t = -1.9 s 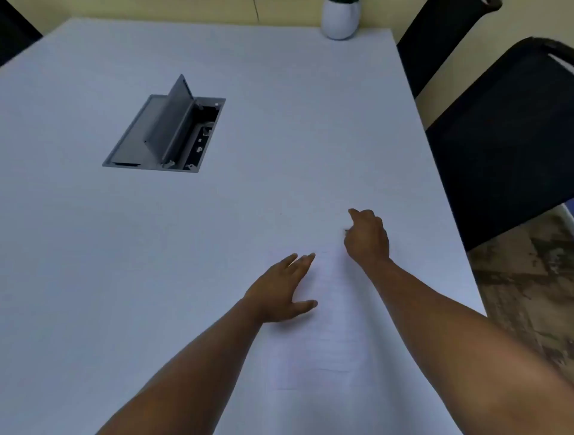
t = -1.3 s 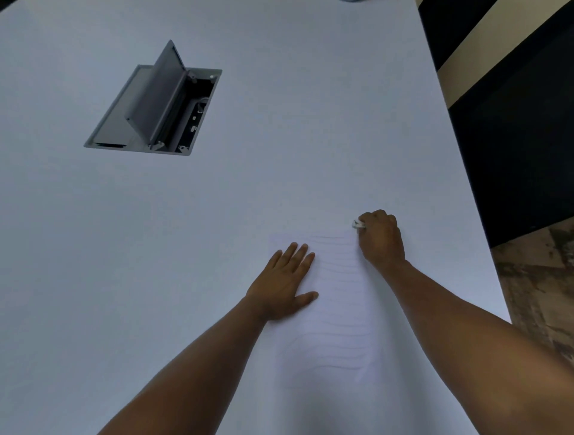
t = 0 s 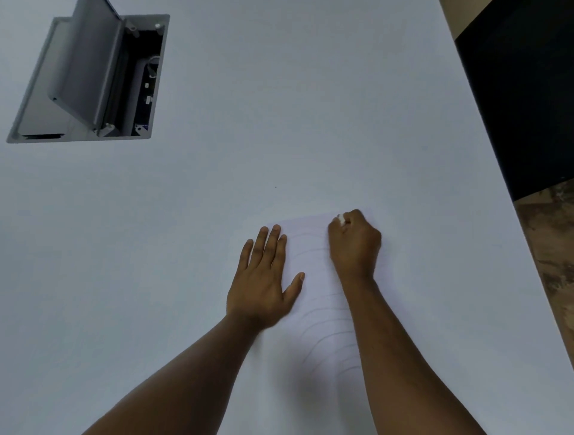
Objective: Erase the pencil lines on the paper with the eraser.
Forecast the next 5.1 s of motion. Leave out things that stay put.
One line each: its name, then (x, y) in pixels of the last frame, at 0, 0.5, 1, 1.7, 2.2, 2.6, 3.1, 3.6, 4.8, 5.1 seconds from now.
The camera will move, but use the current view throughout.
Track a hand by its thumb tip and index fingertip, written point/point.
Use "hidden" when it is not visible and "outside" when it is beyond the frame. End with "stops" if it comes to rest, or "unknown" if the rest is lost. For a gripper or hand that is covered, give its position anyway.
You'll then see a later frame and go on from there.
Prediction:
small white eraser: (342, 219) (352, 220) (345, 220) (317, 226) (353, 220) (328, 223) (334, 221) (308, 231) (300, 228) (326, 227)
left hand: (298, 271)/(280, 234) (298, 270)/(280, 233) (298, 271)/(279, 234) (298, 271)/(279, 233) (298, 271)/(279, 234) (299, 271)/(280, 233) (299, 271)/(280, 234) (285, 259)/(263, 223) (296, 276)/(272, 227) (297, 276)/(271, 226)
right hand: (339, 220)/(340, 230) (350, 221)/(349, 229) (345, 221)/(345, 229) (318, 226)/(320, 237) (353, 223)/(353, 229) (330, 222)/(330, 233) (334, 222)/(334, 232) (307, 231)/(306, 232) (300, 226)/(302, 232) (325, 225)/(326, 233)

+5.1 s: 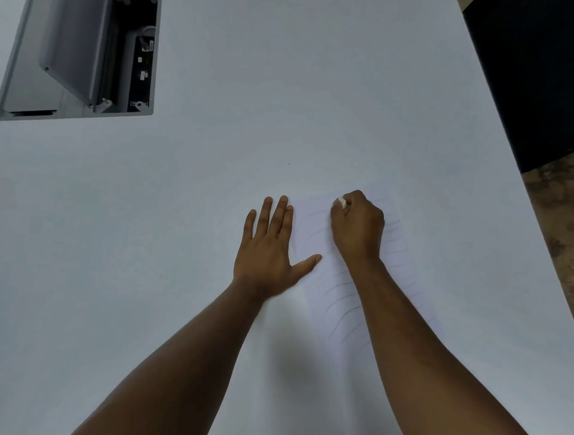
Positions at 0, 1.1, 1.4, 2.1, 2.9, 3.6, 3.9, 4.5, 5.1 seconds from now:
small white eraser: (343, 203) (351, 205) (400, 197) (356, 207) (386, 194) (348, 214) (311, 219) (299, 229) (328, 214)
left hand: (316, 252)/(287, 203) (344, 240)/(312, 192) (346, 240)/(311, 191) (345, 240)/(312, 190) (346, 240)/(312, 190) (328, 250)/(290, 199) (321, 255)/(285, 206) stops
right hand: (343, 200)/(343, 208) (349, 204)/(353, 211) (402, 199)/(404, 207) (356, 206)/(358, 209) (388, 197)/(388, 199) (346, 215)/(347, 209) (311, 217)/(310, 216) (299, 228)/(297, 229) (330, 212)/(328, 218)

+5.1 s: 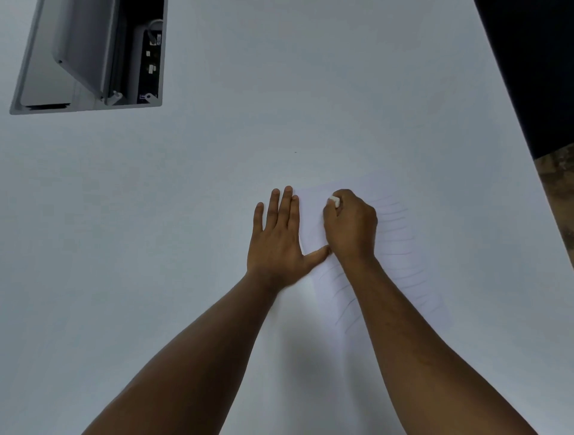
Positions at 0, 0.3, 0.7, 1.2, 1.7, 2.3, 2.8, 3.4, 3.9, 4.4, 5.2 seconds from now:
small white eraser: (335, 201) (326, 201) (328, 200) (349, 203) (361, 199) (349, 205) (331, 204) (334, 206) (375, 184) (413, 208) (346, 216)
left hand: (327, 242)/(292, 195) (327, 242)/(292, 194) (328, 243)/(292, 195) (347, 237)/(314, 182) (352, 239)/(320, 183) (351, 240)/(324, 184) (350, 241)/(322, 186) (351, 240)/(320, 185) (352, 238)/(321, 181) (353, 238)/(320, 181) (336, 224)/(324, 202)
right hand: (336, 198)/(334, 204) (326, 197)/(323, 204) (329, 196)/(328, 200) (348, 202)/(348, 207) (360, 201)/(365, 204) (351, 206)/(354, 208) (333, 201)/(334, 204) (335, 205)/(333, 205) (380, 186)/(375, 182) (428, 207)/(415, 201) (351, 215)/(344, 212)

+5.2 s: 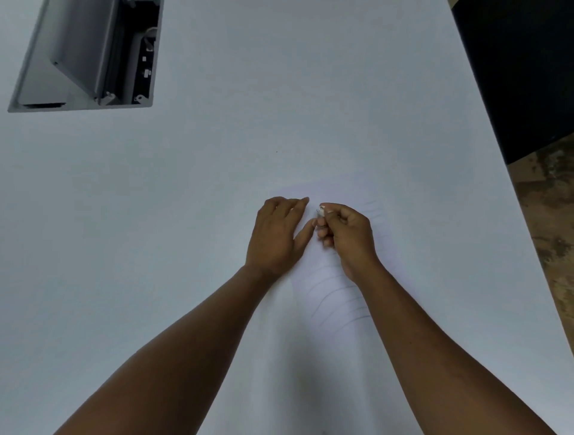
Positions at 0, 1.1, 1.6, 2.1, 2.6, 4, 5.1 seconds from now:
small white eraser: (321, 212) (381, 219) (304, 217) (328, 207) (308, 212) (294, 252) (301, 229)
left hand: (310, 219)/(301, 198) (317, 218)/(313, 200) (314, 259)/(282, 196) stops
right hand: (325, 210)/(319, 208) (375, 220)/(377, 214) (303, 216)/(303, 216) (331, 208)/(330, 211) (308, 213)/(307, 215) (296, 250)/(295, 252) (308, 233)/(304, 229)

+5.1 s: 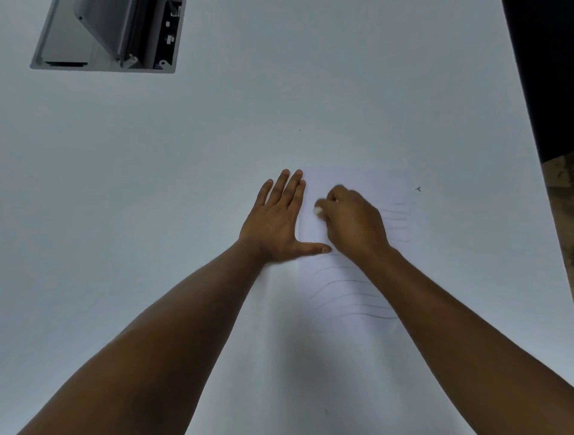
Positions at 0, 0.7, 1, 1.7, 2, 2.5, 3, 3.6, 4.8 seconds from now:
small white eraser: (318, 211) (315, 189) (334, 216) (317, 227) (326, 221) (344, 227) (314, 222) (316, 215) (326, 211)
left hand: (328, 242)/(300, 177) (329, 242)/(300, 177) (327, 243)/(304, 176) (327, 249)/(308, 183) (327, 249)/(307, 182) (328, 251)/(311, 184) (322, 243)/(310, 189) (326, 248)/(312, 191) (324, 243)/(309, 187)
right hand: (326, 216)/(321, 211) (325, 192)/(317, 189) (337, 219)/(333, 218) (320, 229)/(315, 226) (336, 226)/(327, 221) (342, 228)/(339, 224) (312, 216)/(317, 222) (314, 209)/(318, 214) (325, 209)/(326, 206)

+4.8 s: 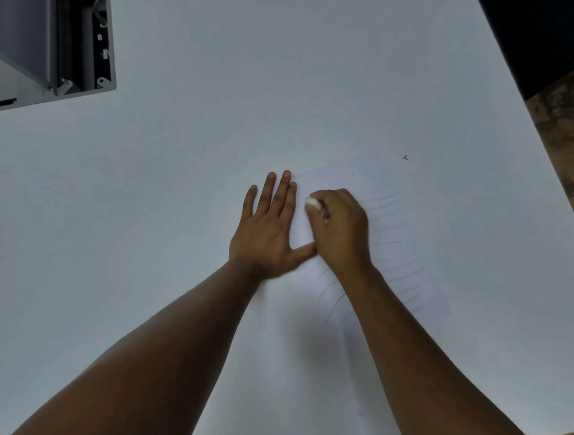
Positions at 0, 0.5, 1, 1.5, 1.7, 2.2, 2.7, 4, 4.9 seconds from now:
small white eraser: (313, 204) (312, 204) (336, 195) (372, 191) (375, 193) (362, 198) (339, 200) (393, 173) (321, 183)
right hand: (312, 203)/(312, 198) (315, 204)/(315, 208) (339, 196)/(339, 200) (375, 194)/(373, 198) (378, 196)/(378, 199) (364, 198)/(362, 204) (343, 201)/(341, 203) (394, 176)/(390, 175) (325, 187)/(325, 185)

